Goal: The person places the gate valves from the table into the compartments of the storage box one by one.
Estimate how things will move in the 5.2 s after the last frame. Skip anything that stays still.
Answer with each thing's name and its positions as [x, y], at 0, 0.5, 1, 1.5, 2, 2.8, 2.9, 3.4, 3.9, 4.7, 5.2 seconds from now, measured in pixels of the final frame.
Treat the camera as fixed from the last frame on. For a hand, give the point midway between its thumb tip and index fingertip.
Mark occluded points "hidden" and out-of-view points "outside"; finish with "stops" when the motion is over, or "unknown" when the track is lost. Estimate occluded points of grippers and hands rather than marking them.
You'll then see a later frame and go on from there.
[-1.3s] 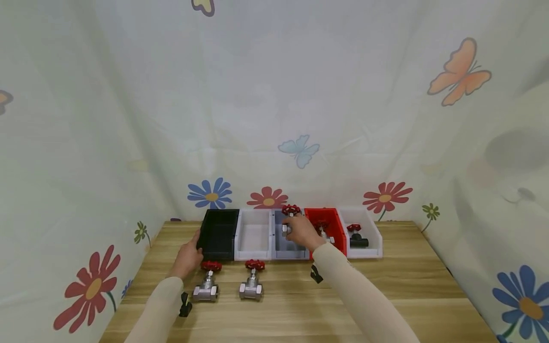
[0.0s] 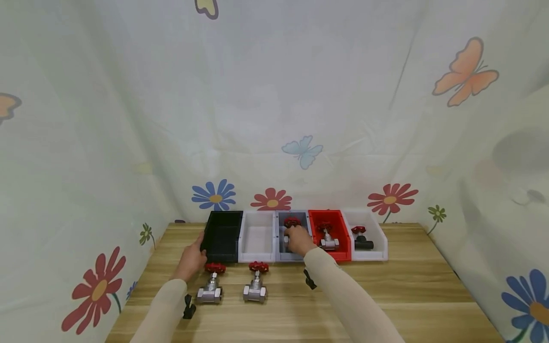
right hand: [281, 238] [280, 240] [280, 241] [281, 240] [278, 237] [283, 232] [285, 231] [304, 227] [325, 223] [367, 224] [373, 233]

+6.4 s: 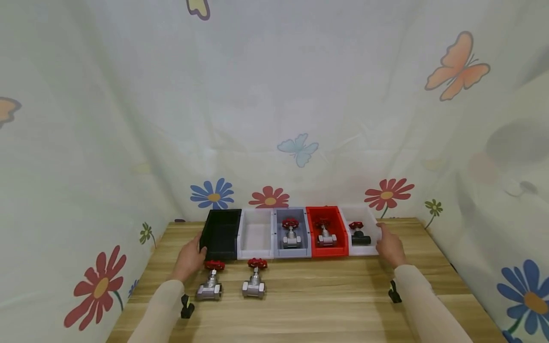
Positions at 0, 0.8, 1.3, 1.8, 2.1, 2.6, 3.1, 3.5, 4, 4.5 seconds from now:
left hand: [200, 237] [216, 232] [230, 240] [245, 253] [249, 258] [252, 268] [255, 276] [255, 285] stops

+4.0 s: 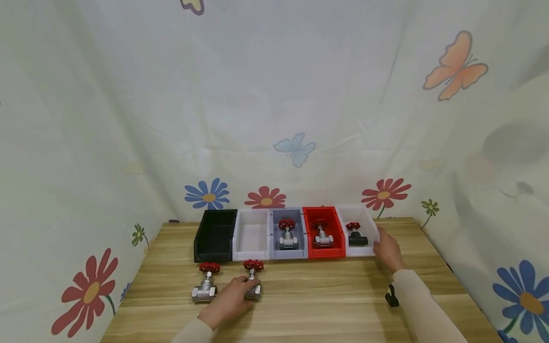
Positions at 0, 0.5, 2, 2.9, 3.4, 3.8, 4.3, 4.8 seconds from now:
silver gate valve with red handwheel: [252, 280] [252, 280] [249, 262] [248, 239] [248, 233] [249, 230] [251, 229] [254, 231]
left hand: [252, 290] [254, 288] [249, 271] [250, 249] [251, 242] [251, 239] stops

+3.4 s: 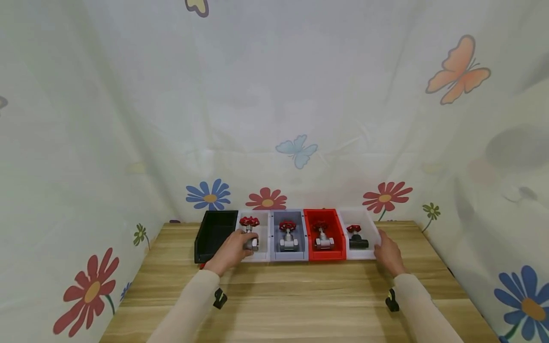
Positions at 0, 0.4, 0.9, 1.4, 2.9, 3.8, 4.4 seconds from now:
left hand: [251, 244] [252, 240] [254, 239] [256, 240] [256, 241] [259, 237] [259, 233]

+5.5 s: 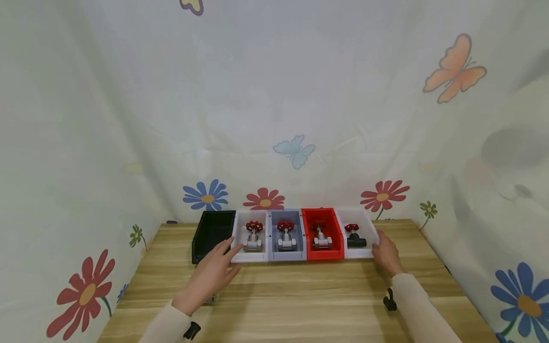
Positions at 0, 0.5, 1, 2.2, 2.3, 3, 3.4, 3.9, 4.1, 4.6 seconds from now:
silver gate valve with red handwheel: [209, 296] [209, 296] [209, 296] [206, 283] [206, 283] [209, 283] [211, 283] [211, 286] [211, 280] [213, 267]
left hand: [238, 254] [222, 274] [216, 284] [210, 293] [210, 293] [211, 294] [210, 294] [210, 295] [209, 290] [212, 277]

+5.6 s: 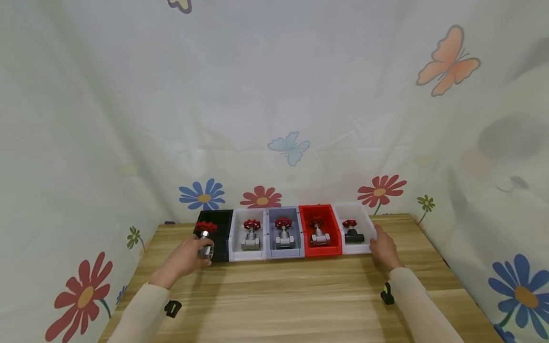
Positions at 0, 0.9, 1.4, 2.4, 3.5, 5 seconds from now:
silver gate valve with red handwheel: [204, 241] [207, 230] [206, 228] [212, 232] [215, 235] [216, 237]
left hand: [209, 252] [213, 240] [212, 237] [217, 240] [218, 242] [220, 237]

